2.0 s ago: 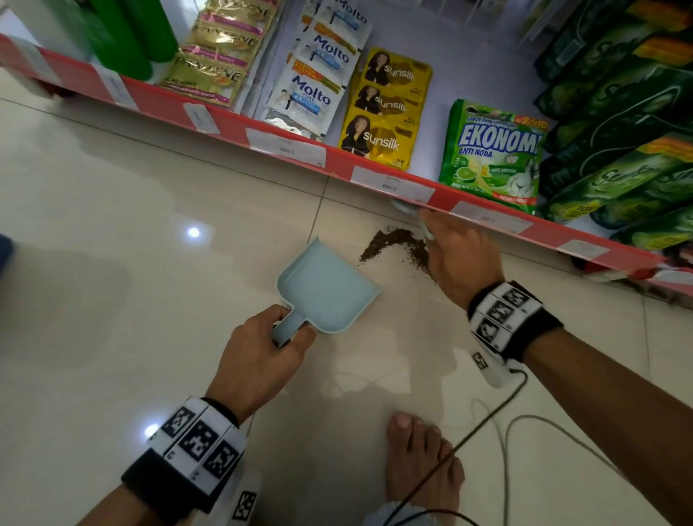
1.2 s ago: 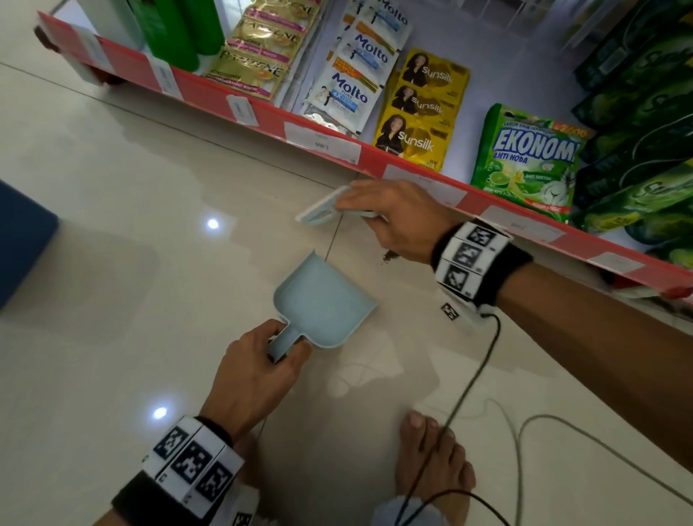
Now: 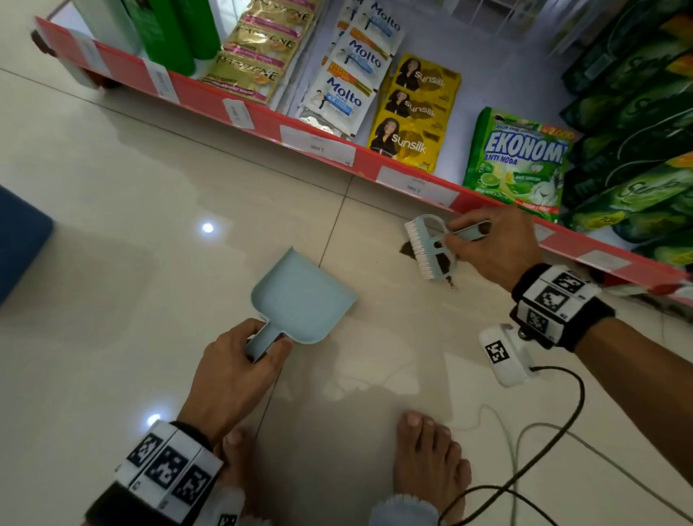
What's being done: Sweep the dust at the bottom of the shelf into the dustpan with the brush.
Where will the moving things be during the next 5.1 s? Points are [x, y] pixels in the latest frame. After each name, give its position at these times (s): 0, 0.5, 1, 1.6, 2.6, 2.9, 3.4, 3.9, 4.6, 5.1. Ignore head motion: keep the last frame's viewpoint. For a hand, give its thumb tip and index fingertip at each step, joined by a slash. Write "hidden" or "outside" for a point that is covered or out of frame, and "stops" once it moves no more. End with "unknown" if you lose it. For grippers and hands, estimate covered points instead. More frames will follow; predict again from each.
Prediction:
light blue dustpan: [301, 298] [313, 295] [331, 288] [346, 286] [358, 290] [360, 291] [369, 291] [362, 302] [353, 320] [358, 322]
small light blue hand brush: [435, 245] [402, 257] [477, 310] [446, 329] [441, 255] [441, 220] [459, 249] [383, 217] [313, 223] [423, 248]
pile of brown dust: [412, 252] [420, 253] [429, 253] [429, 253] [423, 254] [430, 255] [433, 265] [417, 262] [432, 264] [444, 266]
left hand: [284, 336]/[270, 352] [296, 332]/[281, 349] [313, 324]/[298, 339] [328, 320]/[317, 332] [338, 323]/[321, 337] [340, 324]/[324, 336] [349, 323]/[334, 332] [343, 333]/[329, 346] [330, 349]/[305, 368] [336, 349]/[311, 368]
right hand: [445, 235]/[449, 228] [414, 247]/[417, 240] [479, 301]/[470, 294] [453, 315]/[450, 306] [466, 271]/[450, 266] [479, 244]/[453, 229] [495, 261]/[473, 252] [416, 235]/[384, 226] [354, 223]/[321, 218] [469, 247]/[438, 241]

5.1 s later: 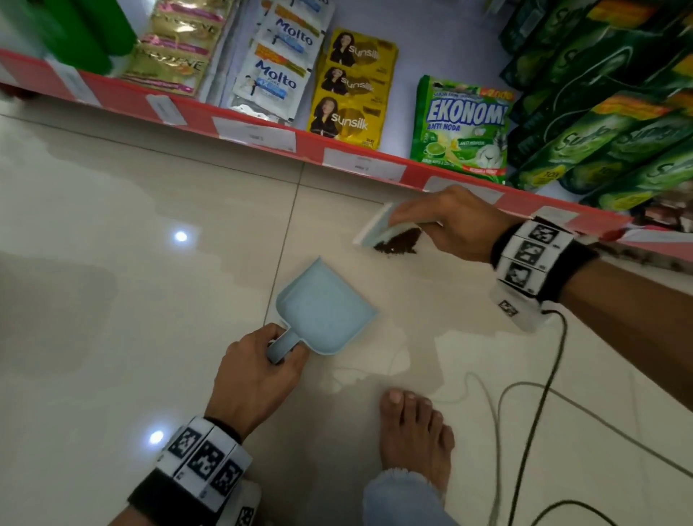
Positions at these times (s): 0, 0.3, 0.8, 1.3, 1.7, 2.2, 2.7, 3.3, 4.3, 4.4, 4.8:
light blue dustpan: [323, 309] [324, 301] [361, 288] [374, 283] [390, 279] [392, 282] [391, 283] [387, 284] [377, 288] stops
small light blue hand brush: [379, 227] [369, 228] [427, 211] [460, 236] [432, 247] [433, 245] [423, 221] [408, 260] [408, 260] [419, 242] [408, 256]
pile of brown dust: [400, 242] [400, 245] [425, 245] [425, 245] [423, 248] [403, 264] [400, 266] [396, 269] [386, 273] stops
left hand: [304, 339]/[281, 362] [303, 335]/[285, 353] [342, 316]/[320, 332] [357, 307]/[341, 324] [372, 295]/[362, 311] [379, 297]/[368, 310] [378, 299]/[367, 312] [375, 300]/[365, 313] [363, 305]/[354, 327] stops
right hand: [423, 220]/[393, 218] [409, 237]/[386, 235] [473, 228]/[441, 210] [474, 245]/[458, 234] [439, 255]/[434, 255] [437, 250]/[430, 250] [438, 237]/[424, 226] [423, 263]/[412, 255] [422, 258]/[412, 250] [433, 246]/[425, 241] [422, 262]/[417, 244]

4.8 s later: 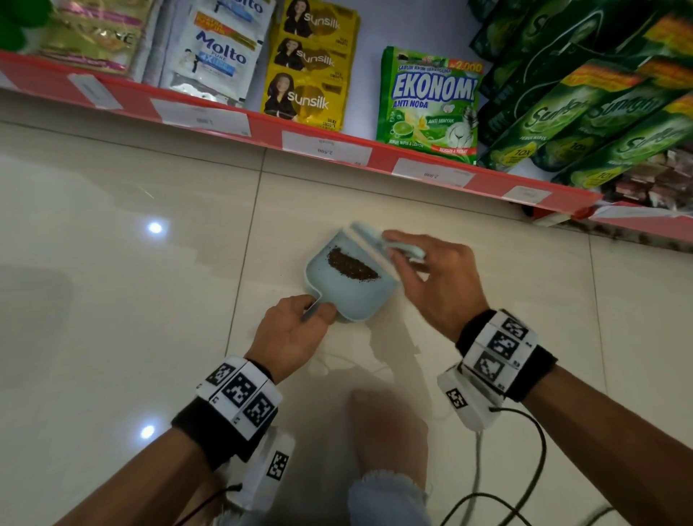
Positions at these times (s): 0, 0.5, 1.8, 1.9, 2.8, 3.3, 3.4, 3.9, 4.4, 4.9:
light blue dustpan: [350, 278] [321, 273] [294, 280] [293, 279] [285, 290] [292, 287] [295, 287] [296, 288] [291, 292] [290, 298]
small light blue hand brush: [379, 245] [409, 192] [359, 239] [370, 221] [275, 184] [371, 233] [388, 205] [366, 246] [361, 255] [358, 238]
pile of brown dust: [351, 265] [322, 259] [292, 265] [290, 264] [284, 276] [291, 274] [294, 273] [295, 274] [290, 279] [290, 285]
left hand: [330, 301]/[327, 320] [299, 303]/[301, 322] [269, 315]/[275, 334] [271, 313]/[273, 334] [259, 323]/[264, 344] [266, 321]/[270, 342] [268, 321]/[271, 341] [268, 321]/[275, 341] [266, 323]/[269, 347] [261, 333]/[265, 352]
right hand: [393, 251]/[388, 231] [422, 207]/[407, 189] [383, 247]/[361, 232] [394, 230]/[372, 214] [308, 183]/[270, 180] [403, 234]/[383, 222] [414, 216]/[396, 198] [387, 258]/[369, 242] [380, 271]/[364, 255] [393, 261]/[366, 249]

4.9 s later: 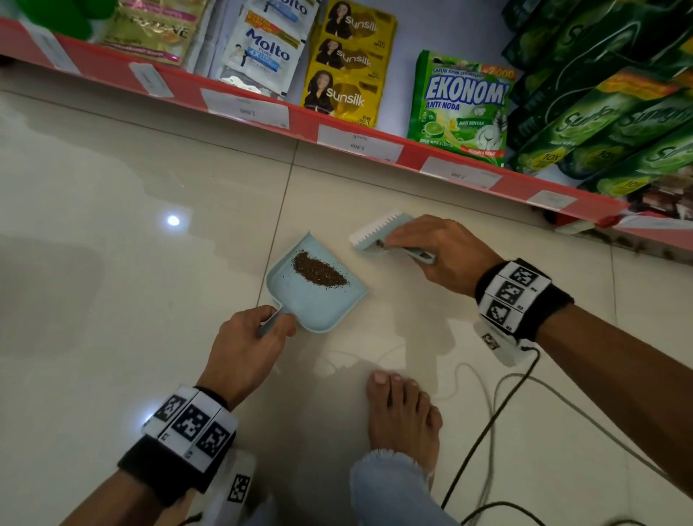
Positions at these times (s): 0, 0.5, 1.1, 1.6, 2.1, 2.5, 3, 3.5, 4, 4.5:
light blue dustpan: [315, 284] [332, 288] [353, 287] [359, 288] [358, 290] [355, 292] [353, 293] [348, 296] [346, 298] [344, 299]
small light blue hand brush: [382, 232] [417, 227] [425, 240] [410, 246] [400, 251] [397, 256] [396, 250] [396, 248] [392, 250] [381, 255]
pile of brown dust: [318, 270] [335, 274] [357, 274] [362, 276] [361, 277] [359, 279] [356, 280] [351, 283] [348, 285] [345, 287]
left hand: [287, 315]/[288, 335] [305, 314]/[303, 334] [332, 309]/[321, 328] [341, 307]/[326, 325] [339, 306]/[328, 326] [336, 309]/[327, 331] [333, 311]/[317, 337] [330, 313]/[316, 338] [326, 316]/[312, 336] [325, 318]/[307, 343]
right hand: [415, 257]/[390, 244] [442, 239]/[422, 222] [442, 259]/[429, 234] [425, 252]/[416, 248] [415, 253]/[408, 247] [409, 252]/[403, 252] [405, 253]/[403, 256] [410, 252]/[406, 248] [404, 254]/[404, 258] [392, 259]/[389, 261]

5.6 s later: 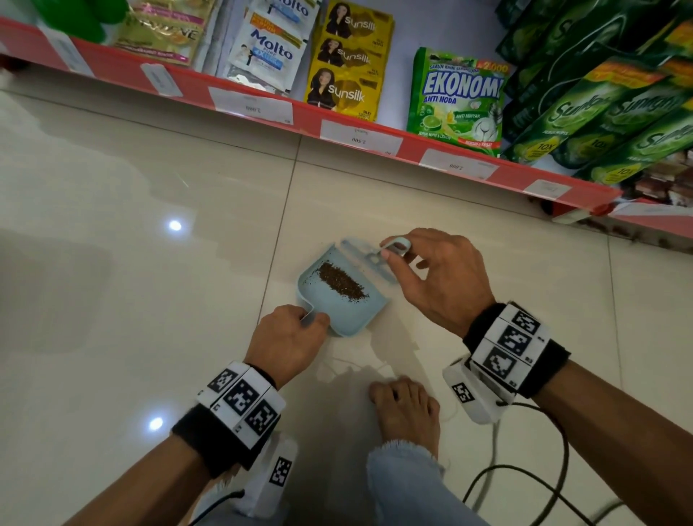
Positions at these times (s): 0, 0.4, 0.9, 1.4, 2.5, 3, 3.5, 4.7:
light blue dustpan: [340, 293] [337, 295] [336, 296] [333, 299] [323, 304] [322, 303] [322, 306] [313, 302]
small light blue hand brush: [374, 257] [364, 273] [368, 257] [365, 230] [376, 252] [372, 250] [360, 256] [331, 257]
pile of brown dust: [341, 281] [337, 284] [336, 284] [333, 288] [323, 293] [323, 292] [322, 295] [312, 292]
left hand: [321, 310]/[310, 333] [318, 314]/[307, 337] [317, 315]/[307, 336] [314, 318]/[304, 340] [302, 325]/[290, 349] [303, 327]/[282, 354] [303, 328]/[280, 356] [296, 330]/[283, 350]
right hand: [389, 247]/[386, 251] [381, 262]/[377, 261] [385, 249]/[380, 248] [380, 227]/[374, 225] [389, 256]/[391, 259] [384, 245]/[385, 250] [372, 255]/[371, 256] [346, 266]/[338, 260]

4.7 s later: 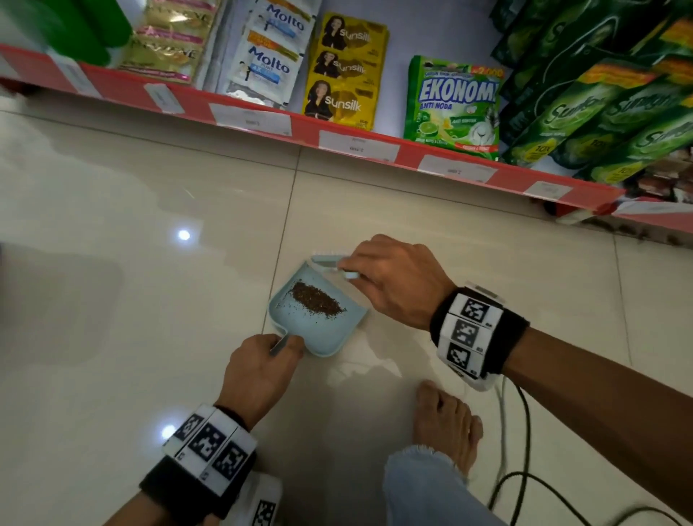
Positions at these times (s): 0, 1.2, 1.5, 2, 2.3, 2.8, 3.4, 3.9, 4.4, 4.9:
light blue dustpan: [316, 309] [311, 314] [311, 314] [309, 316] [308, 315] [372, 277] [580, 257] [634, 270] [631, 275] [602, 270]
small light blue hand brush: [332, 265] [338, 265] [342, 255] [341, 260] [334, 274] [420, 250] outside outside [684, 249] [645, 235]
pile of brown dust: [315, 299] [311, 302] [310, 302] [309, 304] [308, 304] [377, 263] [587, 243] [646, 262] [640, 268] [609, 261]
left hand: [300, 337]/[288, 357] [289, 333]/[280, 356] [290, 335]/[280, 357] [288, 337]/[273, 360] [288, 339]/[274, 361] [348, 294]/[342, 323] [546, 264]/[532, 285] [602, 272]/[586, 290] [613, 282]/[583, 297] [578, 280]/[577, 298]
right hand: [347, 273]/[339, 267] [347, 264]/[346, 268] [353, 241]/[358, 250] [353, 246]/[356, 252] [342, 271]/[347, 278] [447, 240]/[435, 233] outside outside outside [651, 242]/[639, 227]

